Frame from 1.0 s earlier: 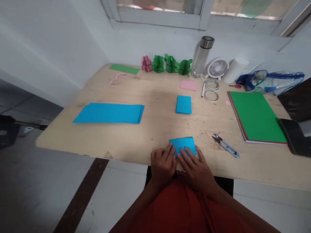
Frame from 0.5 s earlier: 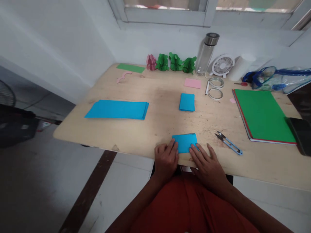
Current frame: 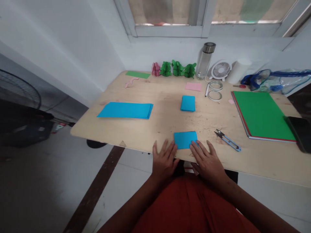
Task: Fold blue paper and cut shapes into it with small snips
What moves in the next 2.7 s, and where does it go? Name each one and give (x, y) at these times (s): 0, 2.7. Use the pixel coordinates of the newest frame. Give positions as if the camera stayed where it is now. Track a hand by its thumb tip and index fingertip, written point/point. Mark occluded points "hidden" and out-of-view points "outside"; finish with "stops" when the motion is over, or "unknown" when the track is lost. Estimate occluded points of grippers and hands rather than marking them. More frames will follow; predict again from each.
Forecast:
right hand: (191, 163)/(189, 147) (190, 154)/(193, 140)

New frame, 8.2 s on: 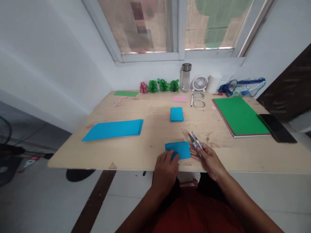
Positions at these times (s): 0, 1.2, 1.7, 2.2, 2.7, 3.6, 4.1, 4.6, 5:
folded blue paper: (178, 151) (170, 151) (169, 148) (165, 142) (167, 145) (168, 156) stops
small blue snips: (196, 143) (179, 161) (182, 163) (186, 163) (188, 162) (186, 175) stops
left hand: (176, 163)/(179, 157) (165, 158)/(157, 151) (169, 150)/(166, 150) (164, 146)/(163, 144) (168, 148)/(165, 147) (176, 174)/(177, 158) stops
right hand: (196, 147)/(193, 146) (180, 163)/(174, 161) (182, 163)/(177, 164) (187, 166)/(184, 170) (188, 165)/(185, 167) (185, 177)/(182, 182) (185, 172)/(180, 182) stops

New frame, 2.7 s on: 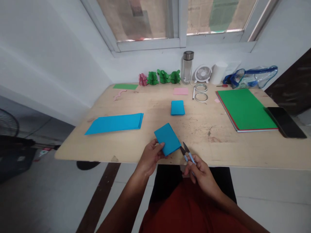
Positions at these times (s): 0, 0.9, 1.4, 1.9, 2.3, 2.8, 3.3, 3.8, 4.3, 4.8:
folded blue paper: (168, 139) (169, 149) stops
small blue snips: (188, 157) (185, 169) (185, 170) (185, 170) (185, 170) (184, 171) (184, 170) (183, 170) (187, 169) (195, 163)
left hand: (167, 143)/(164, 141) (176, 168)/(177, 152) (175, 169)/(177, 153) (174, 168)/(177, 154) (174, 168)/(177, 153) (173, 168)/(177, 154) (173, 168)/(177, 153) (174, 168)/(177, 154) (174, 168)/(176, 153) (172, 162)/(173, 153)
right hand: (188, 160)/(184, 162) (184, 171)/(182, 175) (185, 166)/(180, 175) (186, 164)/(178, 175) (186, 165)/(180, 176) (184, 165)/(180, 176) (185, 164)/(180, 175) (184, 164)/(180, 175) (191, 165)/(183, 176) (199, 160)/(190, 169)

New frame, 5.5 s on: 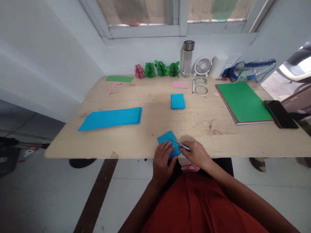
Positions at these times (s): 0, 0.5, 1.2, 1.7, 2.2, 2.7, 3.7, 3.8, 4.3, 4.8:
small blue snips: (180, 144) (181, 143) (179, 145) (178, 147) (190, 134) (181, 145) (181, 150) (181, 149) stops
right hand: (181, 148)/(180, 152) (182, 148)/(181, 152) (178, 148)/(182, 154) (181, 150)/(181, 154) (190, 137)/(190, 140) (182, 148)/(180, 152) (182, 152)/(178, 149) (181, 151)/(178, 149) (181, 151)/(178, 148) (181, 151)/(181, 152)

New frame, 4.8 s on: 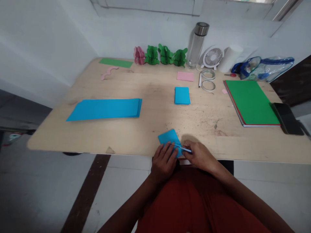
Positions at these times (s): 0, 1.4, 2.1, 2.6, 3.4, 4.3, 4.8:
folded blue paper: (171, 143) (190, 138) (188, 142) (192, 142) (194, 142) (191, 140) (192, 142)
small blue snips: (182, 148) (214, 147) (215, 152) (238, 147) (220, 145) (212, 150) (211, 155)
left hand: (175, 158)/(178, 151) (185, 148)/(188, 138) (183, 151)/(183, 136) (183, 152)/(186, 140) (185, 155)/(190, 154) (184, 142)/(182, 142) (189, 147)/(200, 143)
right hand: (184, 152)/(184, 152) (214, 150)/(207, 144) (216, 157)/(211, 152) (236, 152)/(234, 146) (223, 151)/(219, 141) (215, 155)/(211, 148) (214, 159)/(207, 149)

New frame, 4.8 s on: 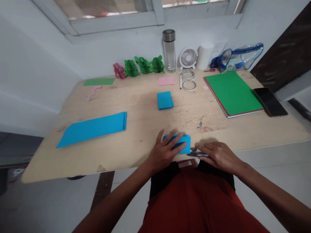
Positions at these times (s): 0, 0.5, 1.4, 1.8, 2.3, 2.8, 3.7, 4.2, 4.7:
small blue snips: (198, 153) (198, 155) (198, 149) (198, 149) (198, 152) (194, 154) (194, 150) (190, 152) (188, 159)
left hand: (175, 150)/(185, 144) (181, 160)/(189, 147) (184, 155)/(191, 142) (184, 156)/(190, 142) (184, 158)/(190, 142) (185, 159)/(191, 142) unknown
right hand: (201, 157)/(195, 148) (200, 159)/(196, 149) (200, 154)/(196, 144) (200, 154)/(196, 145) (199, 156)/(194, 146) (196, 157)/(194, 147) (195, 155)/(198, 149) (192, 155)/(197, 152) (189, 162)/(195, 157)

